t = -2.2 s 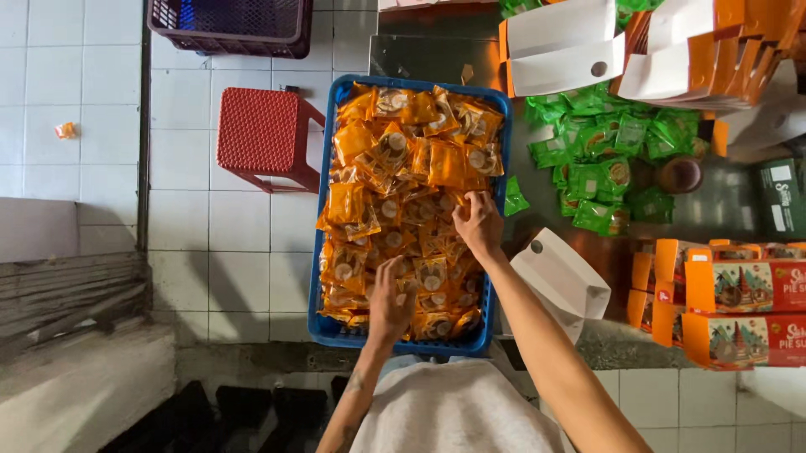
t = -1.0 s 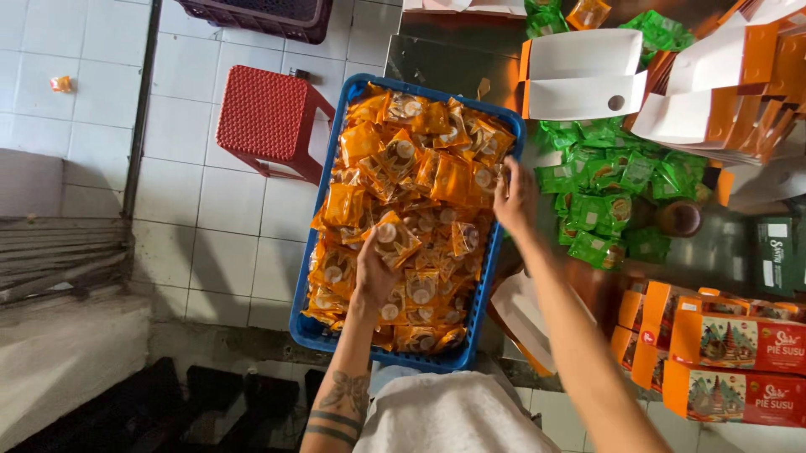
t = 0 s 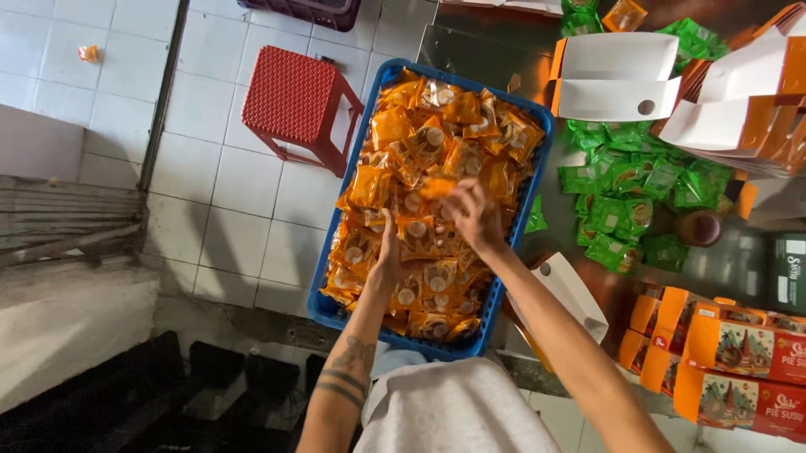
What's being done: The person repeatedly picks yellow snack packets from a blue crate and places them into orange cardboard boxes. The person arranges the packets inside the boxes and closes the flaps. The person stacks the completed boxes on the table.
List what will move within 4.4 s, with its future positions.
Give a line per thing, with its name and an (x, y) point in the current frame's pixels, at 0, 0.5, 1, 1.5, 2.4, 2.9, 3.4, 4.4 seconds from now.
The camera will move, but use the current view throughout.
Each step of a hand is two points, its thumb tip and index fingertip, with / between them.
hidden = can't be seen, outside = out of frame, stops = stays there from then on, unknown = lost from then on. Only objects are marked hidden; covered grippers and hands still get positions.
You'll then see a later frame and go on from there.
bunch of yellow snack packets: (416, 235) (478, 258) (470, 267) (459, 274) (489, 277) (450, 272) (487, 278) (529, 304)
left hand: (379, 208)/(424, 226) (412, 229)/(426, 223) (394, 249)/(396, 245) (403, 281)/(411, 247) (406, 219)/(404, 229) (436, 247)/(437, 237) (466, 266)/(474, 253) (549, 320)/(534, 345)
right hand: (443, 206)/(454, 203) (479, 268)/(484, 272) (474, 276)/(479, 276) (464, 284)/(471, 280) (482, 291)/(491, 282) (456, 278)/(457, 280) (509, 291)/(515, 295) (532, 308)/(540, 293)

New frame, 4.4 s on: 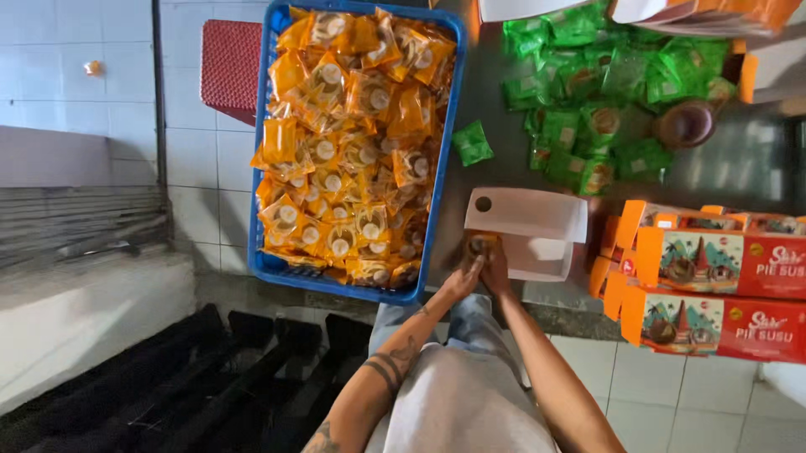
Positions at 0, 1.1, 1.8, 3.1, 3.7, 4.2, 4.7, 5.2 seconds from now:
bunch of yellow snack packets: hidden hidden (268, 267) (522, 249) (522, 261) (515, 259) stops
bunch of yellow snack packets: hidden hidden hidden hidden hidden hidden (264, 211) (249, 217)
left hand: (490, 261)/(486, 289) (353, 245)/(342, 234) (263, 273)/(258, 266) (484, 263)/(464, 251) (493, 277)/(479, 259) (310, 237)/(286, 221) (269, 203)/(263, 204) (233, 217)/(244, 212)
right hand: (475, 251)/(488, 234) (379, 240)/(370, 216) (289, 228)/(271, 211) (498, 247)/(518, 246) (519, 255)/(541, 248) (424, 224)/(428, 219) (287, 219)/(292, 197) (286, 214)/(297, 208)

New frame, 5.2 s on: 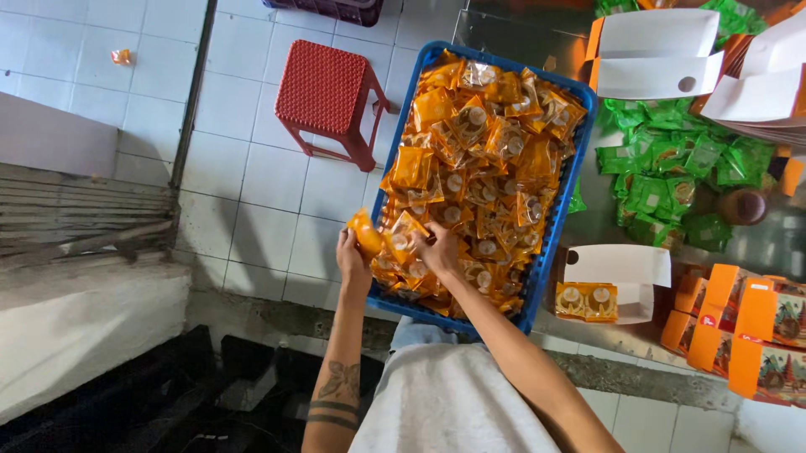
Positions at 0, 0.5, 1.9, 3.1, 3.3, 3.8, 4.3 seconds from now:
orange cardboard box with white interior: (611, 283) (611, 283) (615, 280) (611, 295) (600, 296) (613, 289) (690, 314)
bunch of yellow snack packets: (365, 234) (390, 229) (648, 306) hidden hidden hidden hidden
left hand: (350, 233)/(360, 229) (378, 228)/(403, 223) (603, 287)/(567, 264) (581, 260)/(593, 260) (564, 305)/(579, 277) (611, 308)/(640, 273) (628, 321)/(641, 283)
right hand: (410, 236)/(416, 231) (429, 240)/(432, 249) (631, 301)/(635, 307) (653, 326)/(664, 306) (625, 346)/(653, 311) (628, 322)/(650, 299) (691, 359)/(763, 325)

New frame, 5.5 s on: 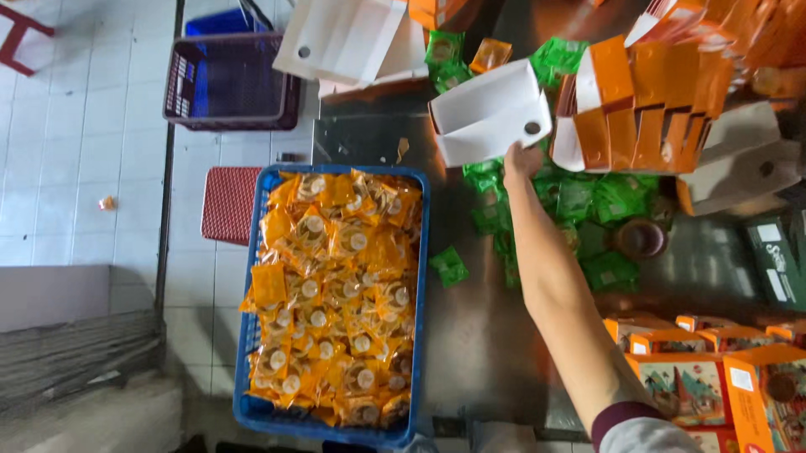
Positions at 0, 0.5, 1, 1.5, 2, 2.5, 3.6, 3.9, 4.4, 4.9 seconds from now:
orange cardboard box with white interior: (491, 113) (495, 147) (525, 305) (531, 302) (531, 302) (531, 302) (531, 302) (531, 302) (531, 302) (539, 316)
bunch of yellow snack packets: hidden hidden hidden (266, 291) (257, 294) (250, 337) (275, 348) (310, 360) (456, 358) (516, 342)
right hand: (515, 137)/(521, 146) (553, 136)/(548, 153) (476, 284)/(467, 278) (309, 293)/(307, 282) (267, 304)/(267, 293) (284, 257)/(288, 250) (325, 310)/(327, 306) (320, 354)/(315, 338) (444, 372)/(480, 337) (497, 348)/(517, 327)

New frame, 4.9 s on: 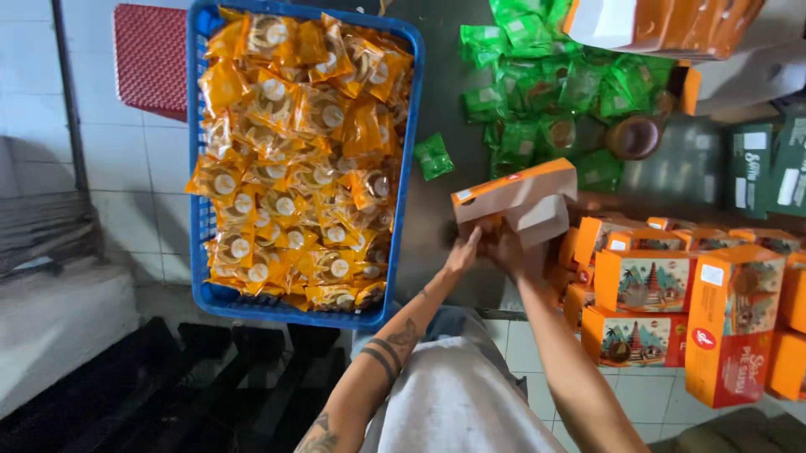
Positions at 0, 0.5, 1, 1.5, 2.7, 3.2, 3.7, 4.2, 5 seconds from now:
bunch of yellow snack packets: (489, 232) (471, 230) stops
bunch of yellow snack packets: hidden hidden (308, 208) (200, 275) (402, 258) (503, 234) stops
bunch of yellow snack packets: hidden hidden hidden hidden hidden hidden hidden (275, 202) (342, 225)
left hand: (491, 220)/(490, 234) (340, 226)/(318, 214) (305, 228)/(302, 223) (201, 255)/(231, 245) (389, 235)/(406, 222) (494, 228)/(473, 220) (297, 239)/(275, 216) (282, 244)/(266, 209) (284, 239)/(282, 198)
right hand: (469, 237)/(490, 218) (375, 224)/(388, 207) (356, 214)/(356, 211) (216, 289)/(214, 287) (395, 254)/(394, 257) (494, 228)/(510, 223) (423, 231)/(424, 227) (278, 204)/(287, 202) (361, 240)/(366, 240)

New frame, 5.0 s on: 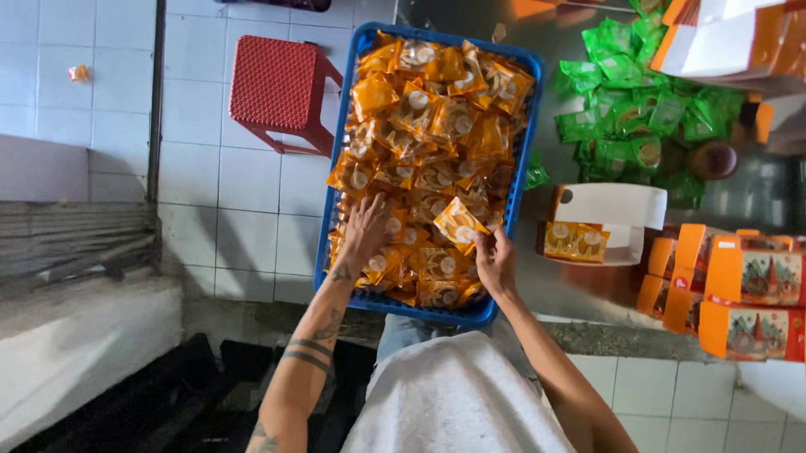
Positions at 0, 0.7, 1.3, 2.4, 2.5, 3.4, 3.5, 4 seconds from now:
orange cardboard box with white interior: (603, 224) (603, 224) (603, 224) (603, 223) (602, 222) (583, 230) stops
bunch of yellow snack packets: (460, 225) (461, 230) (441, 254) (611, 251) (628, 250) hidden hidden hidden
left hand: (390, 243)/(395, 203) (392, 242)/(391, 225) (440, 267)/(425, 222) (595, 244)/(565, 229) (595, 228)/(555, 207) (544, 205)/(562, 193) (541, 211)/(554, 204) (546, 221)/(563, 198)
right hand: (480, 239)/(480, 241) (480, 245)/(481, 249) (440, 240)/(444, 232) (609, 260)/(607, 251) (616, 247)/(632, 248) (622, 257)/(645, 247) (625, 259)/(650, 240) (629, 249)/(643, 225)

